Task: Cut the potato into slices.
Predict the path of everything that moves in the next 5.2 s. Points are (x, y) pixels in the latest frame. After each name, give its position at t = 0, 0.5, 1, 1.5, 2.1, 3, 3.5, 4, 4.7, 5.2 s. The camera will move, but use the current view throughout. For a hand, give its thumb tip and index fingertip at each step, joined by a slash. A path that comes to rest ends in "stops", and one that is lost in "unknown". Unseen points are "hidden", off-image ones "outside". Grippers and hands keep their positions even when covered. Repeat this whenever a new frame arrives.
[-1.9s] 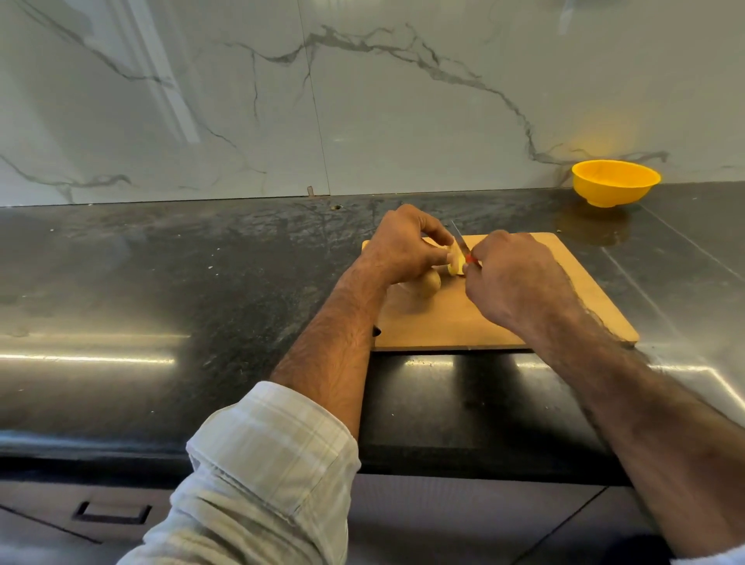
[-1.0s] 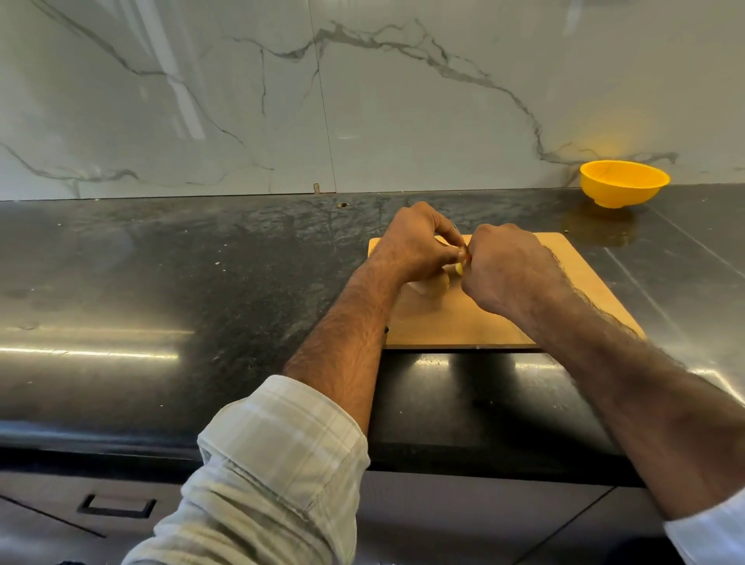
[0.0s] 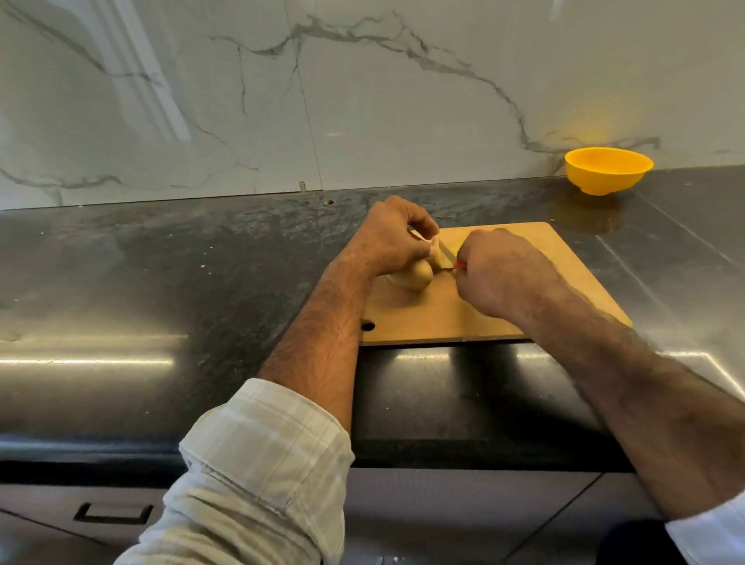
small knife with red handle: (453, 260) (469, 250) (456, 272) (470, 262) (462, 266) (464, 264) (456, 259) (448, 256) (447, 255) (446, 246)
partly sliced potato: (435, 252) (431, 258) (435, 261) (436, 260) (458, 252) hidden hidden hidden hidden hidden
brown-skinned potato: (412, 274) (412, 274) (412, 274) (412, 274) (410, 274) (414, 246) (415, 250) (417, 250) (422, 255) (422, 255)
left hand: (426, 251)/(434, 239) (418, 238)/(419, 234) (426, 246)/(429, 250) (432, 242)/(427, 251) (417, 247)/(405, 262) (426, 248)/(404, 228) (420, 250)/(420, 236) (425, 260)/(424, 233) (427, 256)/(434, 238) (424, 256)/(431, 238)
right hand: (461, 271)/(464, 263) (473, 258)/(475, 256) (464, 291)/(466, 281) (484, 278)/(483, 261) (476, 276)/(476, 265) (475, 276)/(477, 272) (459, 270)/(467, 271) (448, 266)/(457, 270) (446, 273)/(448, 278) (447, 264)/(454, 258)

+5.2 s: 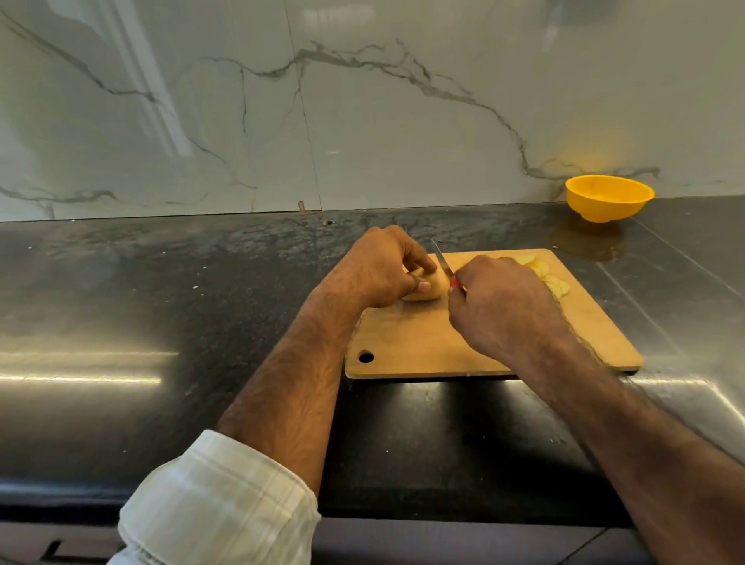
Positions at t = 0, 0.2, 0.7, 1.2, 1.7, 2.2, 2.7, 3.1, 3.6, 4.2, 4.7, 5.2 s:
small knife with red handle: (449, 274) (447, 279) (444, 277) (449, 300) (443, 279) (442, 279) (441, 279) (440, 286) (444, 274) (430, 272) (442, 306) (432, 278)
right hand: (450, 293)/(458, 286) (446, 298)/(456, 290) (447, 304)/(455, 293) (452, 314)/(455, 301) (440, 301)/(451, 288) (439, 316)/(446, 294) (435, 305)/(448, 291) (439, 300)/(446, 293) (444, 294)/(453, 285) (432, 300)/(438, 283) (442, 319)/(450, 299) (429, 301)/(440, 291)

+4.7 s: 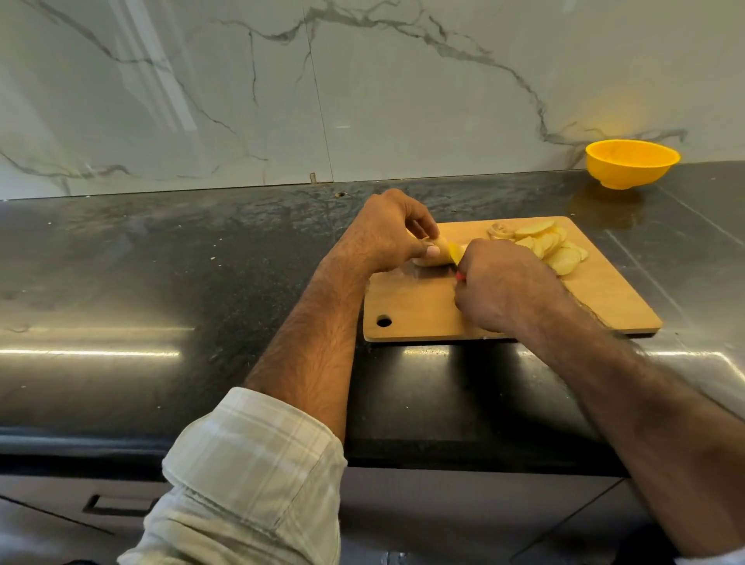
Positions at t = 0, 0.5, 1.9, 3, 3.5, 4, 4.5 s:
small knife with red handle: (459, 271) (449, 243) (448, 244) (460, 251) (449, 242) (438, 244) (445, 268)
right hand: (458, 284)/(466, 265) (445, 267)/(457, 257) (447, 265)/(454, 254) (464, 266)/(471, 259) (448, 261)/(458, 251) (438, 266)/(443, 255) (445, 291)/(447, 271)

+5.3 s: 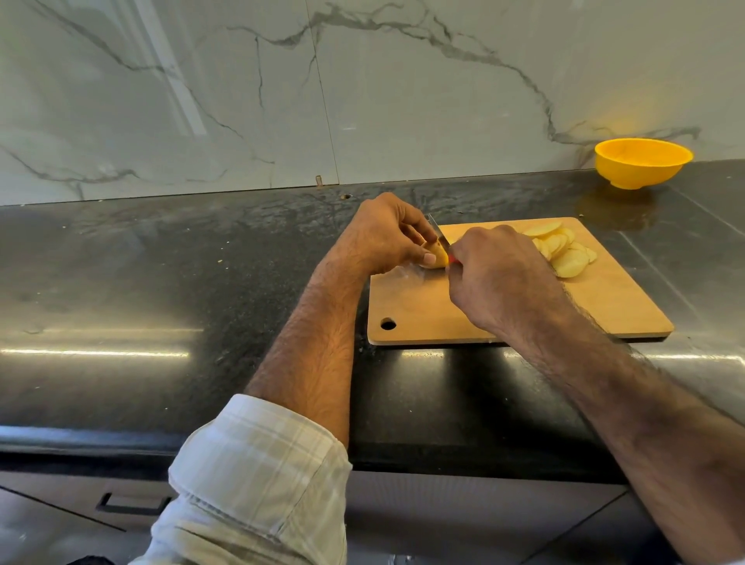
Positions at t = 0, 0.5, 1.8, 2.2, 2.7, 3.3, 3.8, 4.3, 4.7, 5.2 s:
right hand: (443, 270)/(451, 257) (447, 264)/(454, 257) (453, 268)/(461, 262) (441, 277)/(451, 261) (440, 286)/(447, 267) (445, 286)/(446, 267) (457, 261)/(469, 265) (442, 281)/(455, 266) (436, 268)/(445, 262) (437, 286)/(443, 272)

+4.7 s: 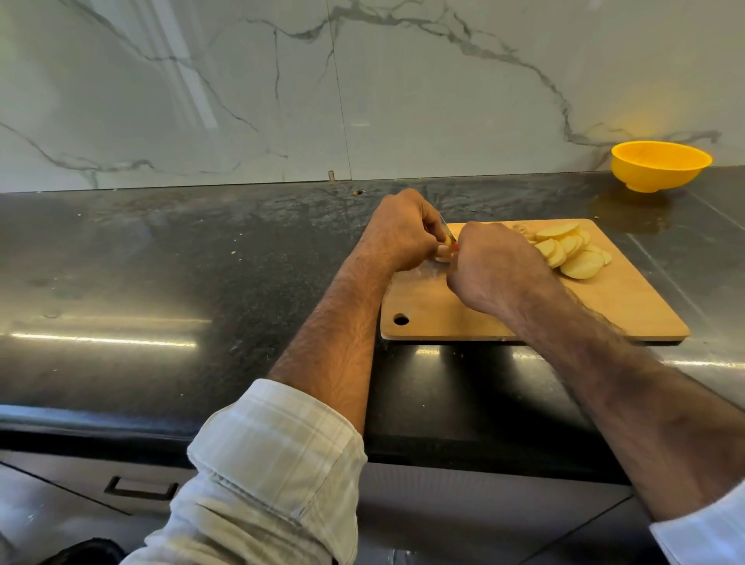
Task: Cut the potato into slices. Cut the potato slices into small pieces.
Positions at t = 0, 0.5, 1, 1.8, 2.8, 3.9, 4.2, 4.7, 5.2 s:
small knife with red handle: (452, 241) (455, 244) (459, 247) hidden (463, 260) (463, 256) (459, 257) (454, 259) (456, 243)
brown-skinned potato: (443, 250) (445, 248) (445, 249) (440, 250) (436, 256) (427, 256) (434, 251) (434, 251) (442, 249)
right hand: (451, 265)/(460, 259) (452, 282)/(457, 269) (463, 266)/(476, 262) (446, 272)/(453, 253) (470, 275)/(479, 266) (466, 270)/(478, 261) (461, 270)/(473, 260) (453, 268)/(466, 267) (458, 255)/(472, 263)

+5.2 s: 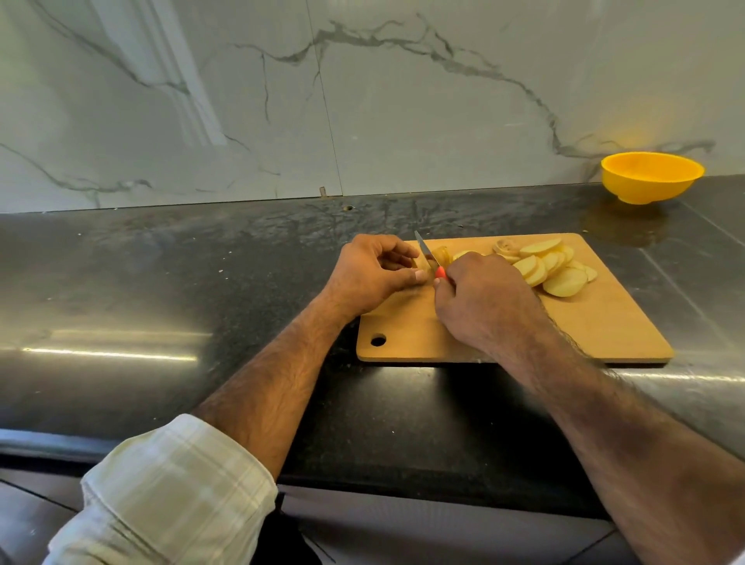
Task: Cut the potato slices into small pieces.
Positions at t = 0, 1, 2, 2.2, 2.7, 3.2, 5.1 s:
small knife with red handle: (433, 262) (429, 268) (429, 284) (434, 283) (430, 267) (426, 264) (428, 292)
right hand: (435, 274)/(450, 281) (427, 292)/(440, 288) (433, 314)/(435, 294) (435, 297)/(442, 288) (430, 288)/(446, 281) (426, 287)/(439, 279) (429, 318)/(436, 305)

